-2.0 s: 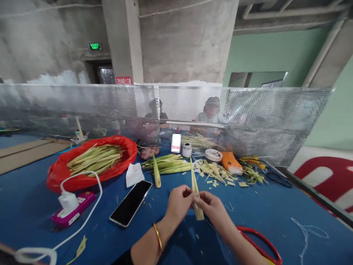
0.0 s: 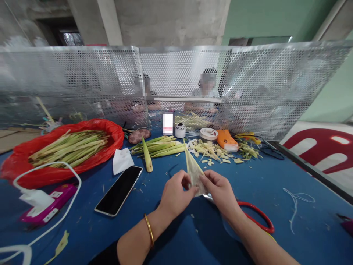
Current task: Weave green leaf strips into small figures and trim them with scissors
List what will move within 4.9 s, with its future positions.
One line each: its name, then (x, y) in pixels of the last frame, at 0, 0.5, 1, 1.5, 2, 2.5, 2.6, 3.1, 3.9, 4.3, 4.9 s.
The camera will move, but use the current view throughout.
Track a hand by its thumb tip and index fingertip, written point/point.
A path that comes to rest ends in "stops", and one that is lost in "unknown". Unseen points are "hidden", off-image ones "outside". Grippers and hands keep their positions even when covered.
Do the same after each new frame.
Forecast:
pale yellow leaf husk: (194, 173) (194, 170) (186, 186) (196, 169) (217, 160) (226, 166) stops
green tapered leaf husk: (147, 157) (147, 157) (147, 157) (147, 157) (146, 154) (199, 169) (200, 173) (209, 168) (205, 166) (202, 170) (197, 182)
left hand: (196, 188)/(191, 184) (192, 178)/(190, 176) (183, 166)/(183, 167) (169, 162)/(170, 161) (151, 163)/(150, 163) (198, 177)/(203, 178) (202, 181)/(205, 182) (199, 181)/(198, 186) (200, 183)/(196, 187) (193, 179)/(194, 190) (191, 183)/(193, 181)
right hand: (198, 174)/(200, 181) (199, 173)/(202, 180) (189, 187)/(196, 197) (203, 178)/(208, 188) (218, 169)/(224, 164) (198, 176)/(194, 177) (197, 176)/(195, 179) (197, 178)/(198, 180) (198, 177)/(198, 177) (197, 174)/(196, 178) (199, 194)/(189, 179)

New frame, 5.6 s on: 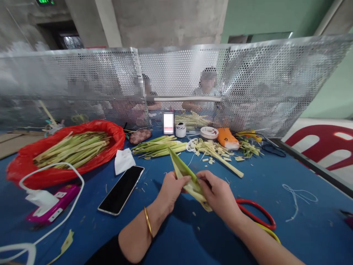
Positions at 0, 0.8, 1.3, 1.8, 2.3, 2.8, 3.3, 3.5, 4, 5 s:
green tapered leaf husk: (189, 180) (189, 179) (190, 182) (197, 179) (198, 186) (189, 182) (183, 179) (181, 178) (179, 174) (185, 180)
scissors with red and yellow handles: (239, 209) (239, 209) (239, 209) (239, 209) (239, 209) (239, 209) (239, 209) (236, 211) (232, 200) (226, 199)
left hand: (192, 176)/(191, 176) (190, 176)/(189, 175) (188, 176)/(189, 177) (176, 162)/(179, 168) (193, 179)/(196, 176) (191, 178)/(193, 179) (187, 173)/(189, 178) (187, 172)/(188, 178) (186, 170)/(187, 173) (193, 176)/(192, 186)
right hand: (200, 180)/(196, 179) (202, 174)/(205, 185) (201, 181)/(201, 186) (208, 177)/(212, 184) (203, 180)/(203, 185) (208, 172)/(208, 179) (258, 225)/(235, 200) (252, 224)/(229, 194) (234, 224)/(220, 188) (214, 208)/(212, 198)

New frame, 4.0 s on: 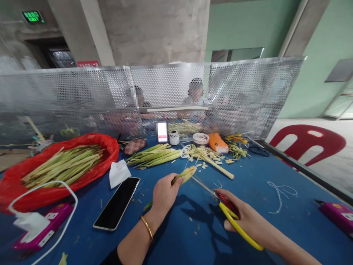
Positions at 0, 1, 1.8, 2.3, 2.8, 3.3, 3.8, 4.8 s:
green tapered leaf husk: (175, 182) (180, 187) (181, 190) (174, 178) (176, 179) (177, 177) (178, 176) (181, 202)
scissors with red and yellow handles: (220, 200) (215, 199) (218, 202) (217, 203) (228, 190) (215, 203) stops
left hand: (181, 177)/(182, 180) (187, 182)/(187, 192) (190, 186)/(188, 196) (177, 173)/(178, 176) (179, 173)/(180, 177) (178, 173)/(179, 176) (179, 174)/(180, 177) (186, 181)/(183, 185)
right hand: (227, 224)/(213, 192) (208, 211)/(206, 202) (207, 210)/(210, 209) (220, 208)/(211, 197) (234, 202)/(223, 193) (205, 176)/(207, 173) (187, 173)/(187, 172) (189, 179)/(193, 177)

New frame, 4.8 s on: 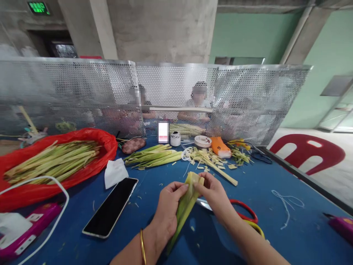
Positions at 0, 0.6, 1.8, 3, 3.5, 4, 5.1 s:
green tapered leaf husk: (184, 208) (186, 215) (189, 224) (189, 232) (191, 230) (194, 228) (192, 217)
left hand: (190, 185)/(186, 189) (190, 188)/(191, 184) (189, 183)/(188, 183) (191, 186)/(192, 191) (193, 184)/(190, 193) (199, 190)/(197, 194) (193, 184)/(195, 186)
right hand: (193, 182)/(197, 181) (192, 184)/(195, 191) (191, 189)/(192, 189) (192, 188)/(194, 193) (195, 188)/(193, 193) (201, 184)/(200, 187) (189, 188)/(193, 193)

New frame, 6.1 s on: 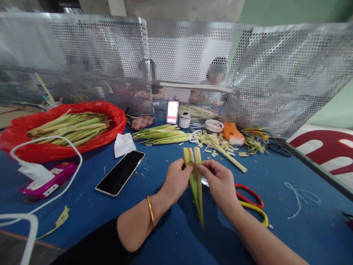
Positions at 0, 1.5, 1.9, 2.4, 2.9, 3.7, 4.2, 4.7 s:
green tapered leaf husk: (196, 187) (193, 181) (196, 189) (192, 200) (194, 207) (192, 207) (190, 203) (189, 203)
thin pale green leaf strip: hidden (293, 183) (225, 174) (208, 158) stops
left hand: (196, 163)/(197, 166) (187, 164)/(187, 168) (199, 167)/(196, 168) (209, 173)/(202, 172) (199, 164)/(198, 171) (195, 164)/(197, 170) (193, 164)/(194, 170) (191, 164)/(192, 169)
right hand: (199, 165)/(198, 169) (282, 175)/(279, 180) (219, 155)/(218, 159) (200, 166)/(201, 167) (200, 167)/(200, 171) (197, 168)/(199, 171) (194, 169)/(198, 173) (193, 174)/(196, 179)

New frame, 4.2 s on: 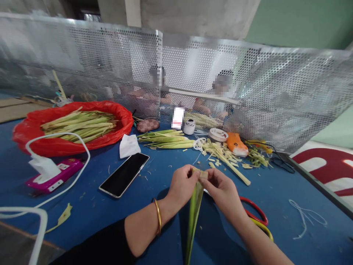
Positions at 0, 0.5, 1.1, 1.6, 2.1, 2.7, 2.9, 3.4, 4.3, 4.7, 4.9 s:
green tapered leaf husk: (194, 212) (193, 212) (195, 210) (199, 202) (195, 198) (205, 204) (204, 205) (204, 212) stops
thin pale green leaf strip: hidden hidden hidden (202, 177) (244, 185) hidden hidden hidden hidden hidden hidden
left hand: (198, 171)/(199, 178) (197, 171)/(197, 176) (194, 168)/(195, 172) (200, 172)/(196, 180) (197, 174)/(194, 181) (216, 179)/(210, 186) (214, 178)/(213, 188) (217, 195)/(207, 186) (204, 176)/(200, 180) (201, 174)/(202, 182) (200, 174)/(202, 182)
right hand: (200, 176)/(203, 181) (198, 181)/(201, 187) (196, 185)/(201, 194) (203, 181)/(203, 183) (232, 179)/(231, 178) (209, 169)/(208, 173) (209, 172)/(208, 174) (205, 174)/(207, 179) (205, 174)/(206, 178) (204, 177)/(205, 179) (203, 177)/(206, 180)

